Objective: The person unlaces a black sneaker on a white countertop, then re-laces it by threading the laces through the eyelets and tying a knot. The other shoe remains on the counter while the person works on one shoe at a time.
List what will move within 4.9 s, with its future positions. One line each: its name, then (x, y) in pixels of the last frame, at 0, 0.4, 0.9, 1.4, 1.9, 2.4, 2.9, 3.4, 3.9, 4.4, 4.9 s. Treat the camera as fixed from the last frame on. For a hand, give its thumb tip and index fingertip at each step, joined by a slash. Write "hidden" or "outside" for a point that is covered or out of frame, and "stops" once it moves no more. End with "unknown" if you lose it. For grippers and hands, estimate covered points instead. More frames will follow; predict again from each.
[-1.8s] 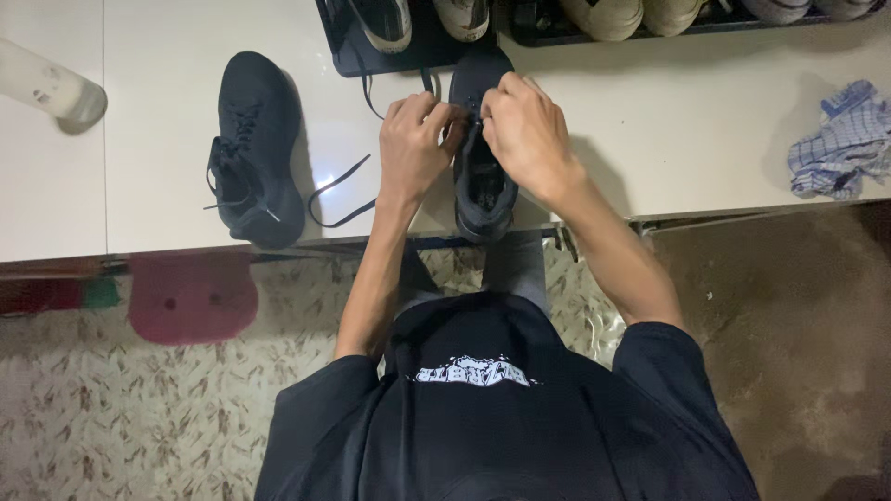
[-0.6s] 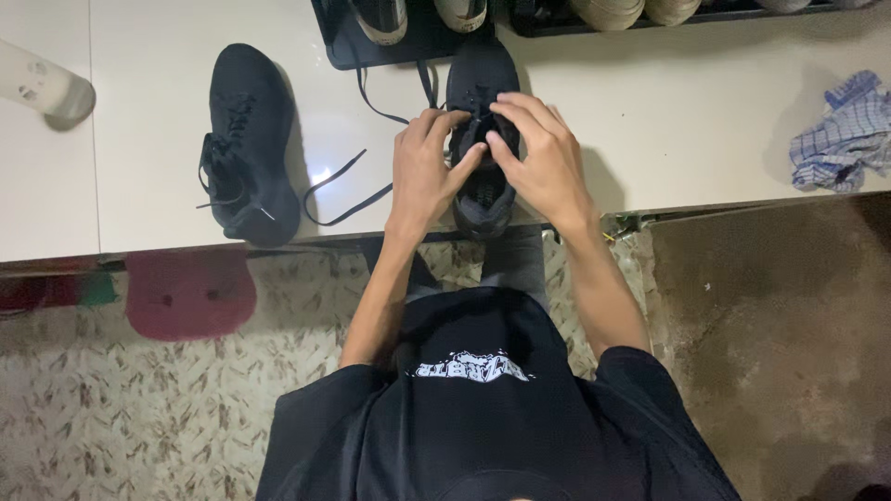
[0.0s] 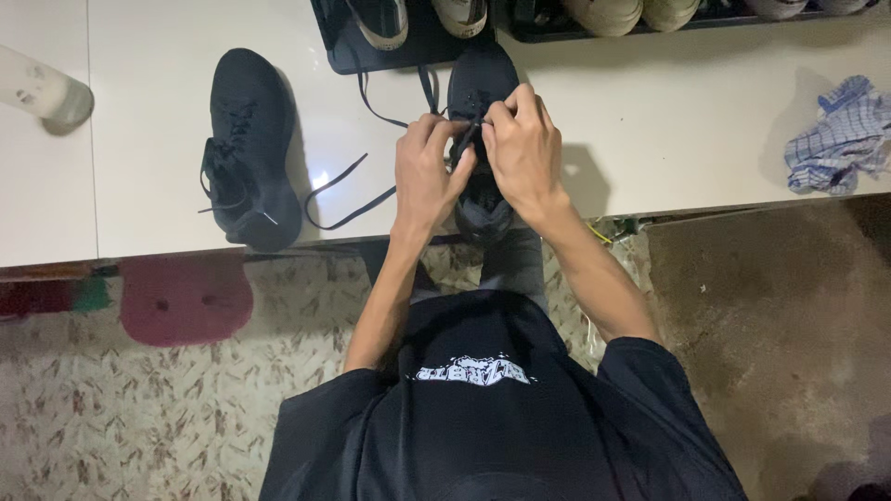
black shoelace: (465, 122) (465, 122) (465, 117) (455, 124) (456, 141) (454, 171) (456, 127) (449, 133) (403, 105) (433, 136) (419, 150)
left hand: (471, 148)/(462, 127) (470, 147)/(463, 125) (476, 148)/(460, 128) (457, 130)/(455, 127) (447, 164)/(443, 158) (437, 267)/(434, 267) (419, 205)/(424, 181) (437, 147)/(430, 141) (347, 108)/(342, 105) (409, 154)/(415, 153) (366, 76)/(350, 66)
right hand: (485, 129)/(493, 124) (484, 125)/(493, 112) (501, 130)/(512, 109) (514, 127)/(524, 119) (516, 128)/(526, 118) (516, 124)/(525, 115) (514, 119)/(520, 118) (517, 125)/(522, 112) (513, 122)/(525, 109) (513, 119)/(517, 112) (508, 121)/(516, 111)

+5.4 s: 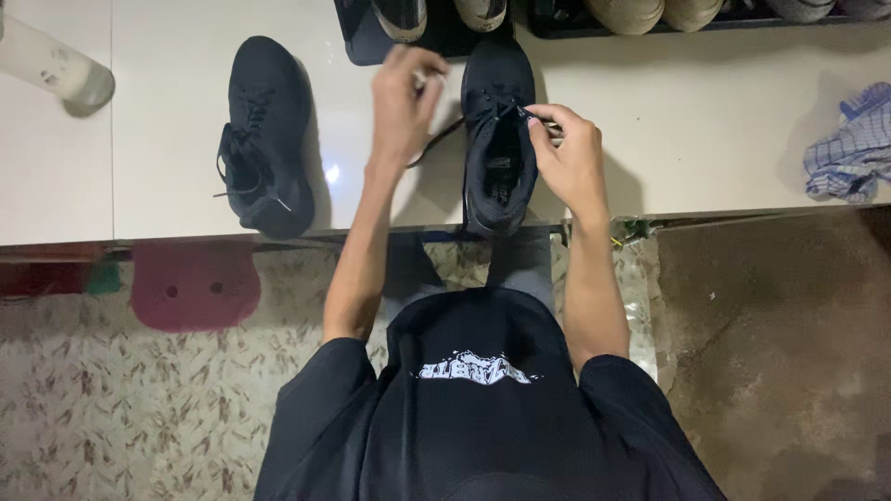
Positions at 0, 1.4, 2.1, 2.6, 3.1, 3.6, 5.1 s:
black shoelace: (443, 134) (522, 120) (546, 138) (560, 118) (551, 128) (530, 122) (533, 124)
left hand: (430, 78)/(439, 71) (516, 136)/(501, 90) (479, 127)/(455, 82) (487, 175)/(456, 102) (487, 156)/(479, 112) (487, 120)/(489, 108) (482, 162)/(492, 119)
right hand: (533, 119)/(528, 107) (546, 106)/(541, 102) (606, 123)/(612, 103) (594, 123)/(592, 115) (564, 132)/(563, 109) (526, 127)/(524, 116) (528, 128)/(527, 112)

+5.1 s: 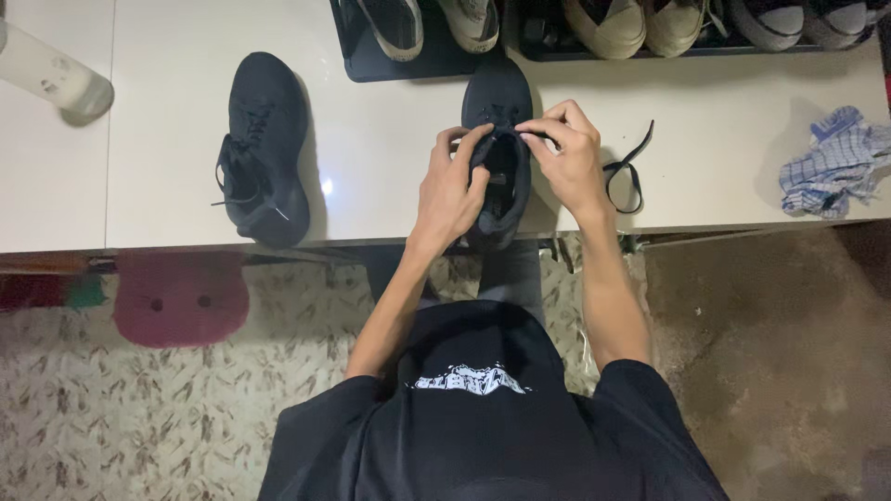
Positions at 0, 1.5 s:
black shoelace: (526, 134) (541, 163)
left hand: (478, 169)/(487, 128) (451, 161)/(442, 149)
right hand: (522, 137)/(520, 122) (613, 140)/(622, 141)

